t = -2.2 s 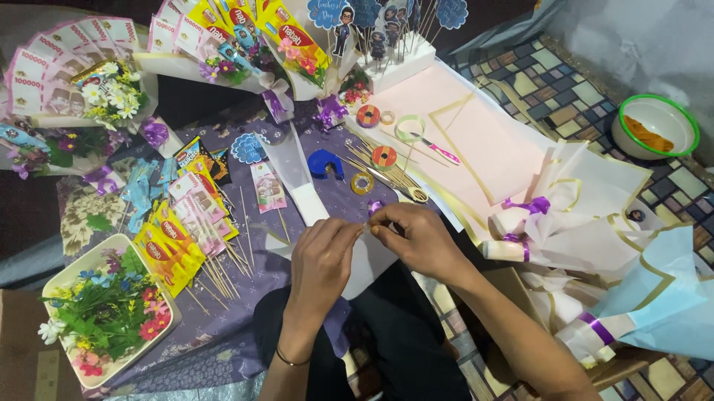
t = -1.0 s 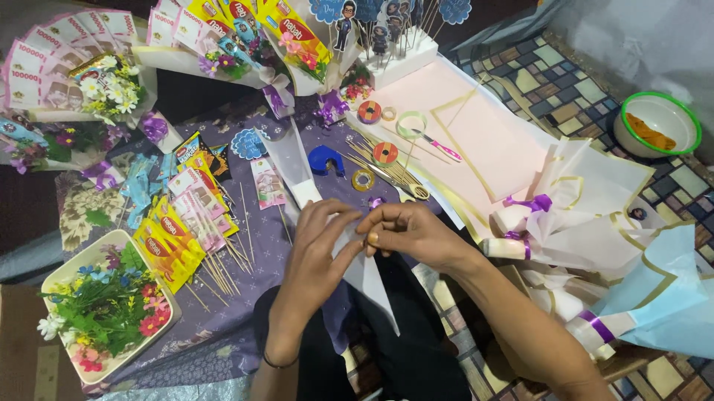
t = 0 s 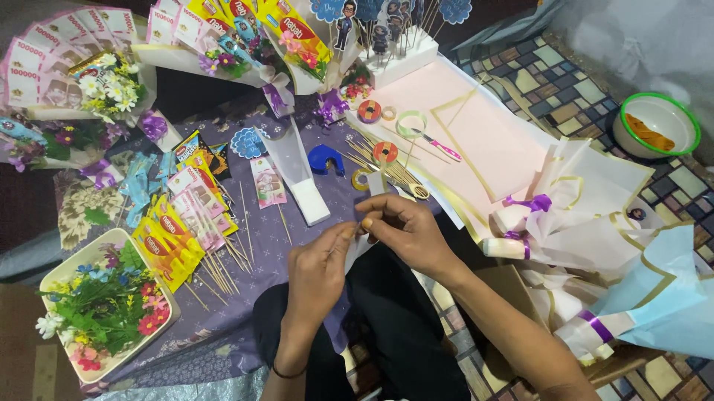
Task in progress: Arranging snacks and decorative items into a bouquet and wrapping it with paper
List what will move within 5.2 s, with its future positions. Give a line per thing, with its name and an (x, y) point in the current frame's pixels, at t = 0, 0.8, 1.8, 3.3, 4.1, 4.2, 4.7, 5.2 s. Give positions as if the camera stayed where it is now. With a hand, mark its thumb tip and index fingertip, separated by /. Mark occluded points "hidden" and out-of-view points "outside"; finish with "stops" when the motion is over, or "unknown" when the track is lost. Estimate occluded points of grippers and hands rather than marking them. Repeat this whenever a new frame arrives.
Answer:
translucent white wrapping sheet with gold edge: (357, 243) (338, 234) (267, 234) (328, 270) (318, 270) (317, 271) (311, 260) (314, 261)
left hand: (345, 233)/(356, 226) (313, 221)/(324, 221) (228, 212)/(234, 207) (271, 229)/(278, 215) (287, 241)/(300, 229) (289, 241)/(301, 228) (278, 236)/(284, 223) (327, 226)/(329, 230)
right hand: (366, 220)/(356, 207) (369, 213)/(360, 197) (388, 215)/(391, 217) (359, 218)/(349, 194) (329, 224)/(318, 203) (328, 225)/(319, 219) (335, 223)/(330, 220) (332, 223)/(327, 219)

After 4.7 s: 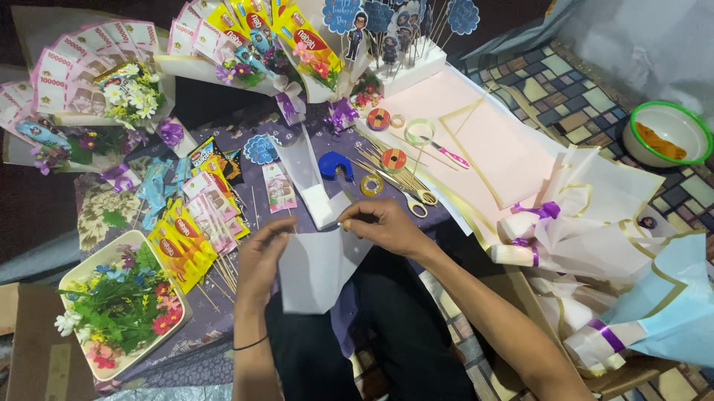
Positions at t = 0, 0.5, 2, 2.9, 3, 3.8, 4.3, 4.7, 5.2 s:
translucent white wrapping sheet with gold edge: (321, 261) (324, 262) (342, 256) (313, 283) (308, 285) (306, 292) (308, 292) (311, 295) (314, 294)
left hand: (289, 237)/(296, 224) (338, 228)/(340, 231) (329, 216)/(334, 220) (293, 251)/(300, 242) (295, 255)/(301, 244) (296, 268)/(303, 252) (298, 269)/(307, 255) (303, 271)/(312, 257) (305, 269)/(316, 257)
right hand: (346, 225)/(340, 222) (343, 225)/(337, 221) (363, 211)/(357, 192) (394, 216)/(383, 205) (392, 217)/(378, 207) (382, 223)/(379, 215) (382, 214)/(379, 209) (386, 217)/(381, 213) (383, 223)/(378, 214)

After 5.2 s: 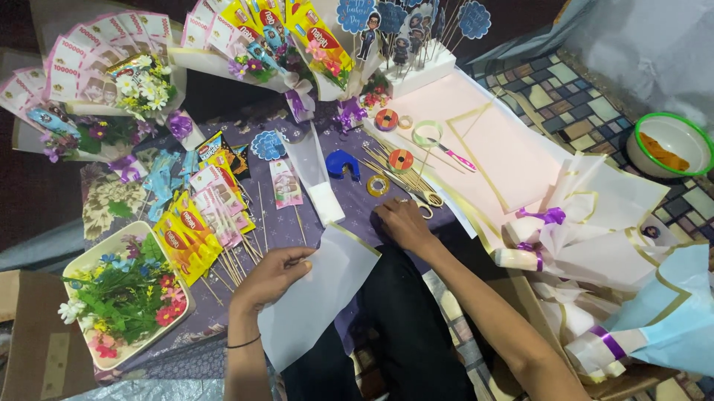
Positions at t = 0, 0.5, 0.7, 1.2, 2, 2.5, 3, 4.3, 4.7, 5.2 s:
translucent white wrapping sheet with gold edge: (316, 291) (316, 292) (316, 290) (333, 293) (349, 294) (347, 306) (350, 304) (338, 302) stops
left hand: (308, 266)/(318, 255) (310, 267)/(319, 255) (310, 267)/(320, 255) (318, 275)/(329, 265) (363, 247)/(362, 241) (367, 255)/(366, 254) (373, 251)/(372, 252) stops
right hand: (385, 223)/(380, 214) (390, 221)/(387, 225) (392, 219)/(386, 222) (360, 223)/(353, 210) (365, 222)/(367, 222) (374, 220)/(369, 224) (373, 227)/(373, 228) (378, 224)/(383, 234) stops

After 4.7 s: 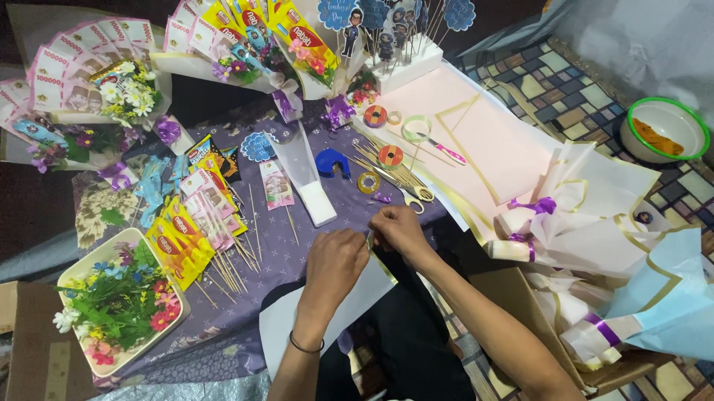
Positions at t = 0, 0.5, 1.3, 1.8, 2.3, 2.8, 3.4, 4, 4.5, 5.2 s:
translucent white wrapping sheet with gold edge: (332, 303) (334, 305) (338, 296) (337, 292) (341, 293) (345, 287) (342, 292) (342, 290) (346, 289) (338, 298)
left hand: (364, 246)/(360, 252) (366, 248)/(361, 256) (368, 240)/(362, 236) (367, 251)/(371, 246) (363, 258)/(367, 253) (358, 256)/(359, 254) (358, 262)/(361, 258) (354, 259)/(358, 258) (354, 247)/(360, 245) (370, 246)/(363, 242)
right hand: (371, 222)/(377, 234) (370, 223)/(374, 233) (372, 217)/(375, 227) (370, 219)/(373, 227) (372, 217)/(375, 226) (369, 221)/(371, 226) (381, 221)/(359, 224) (395, 208)/(364, 216) (364, 238)/(362, 232) (365, 235)/(363, 226)

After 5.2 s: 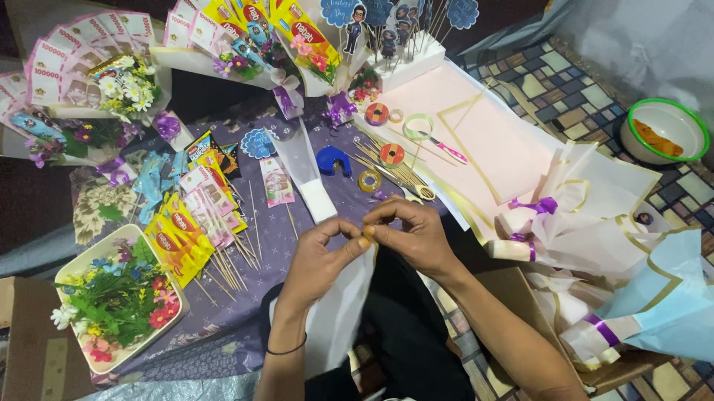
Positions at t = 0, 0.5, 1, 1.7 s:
translucent white wrapping sheet with gold edge: (339, 296) (343, 278) (345, 268) (343, 269)
left hand: (371, 244)/(364, 241) (359, 222)/(356, 223) (344, 207)/(345, 209) (338, 212)/(337, 209)
right hand: (366, 233)/(365, 224) (359, 218)/(361, 206) (346, 203)/(351, 194) (355, 206)/(350, 197)

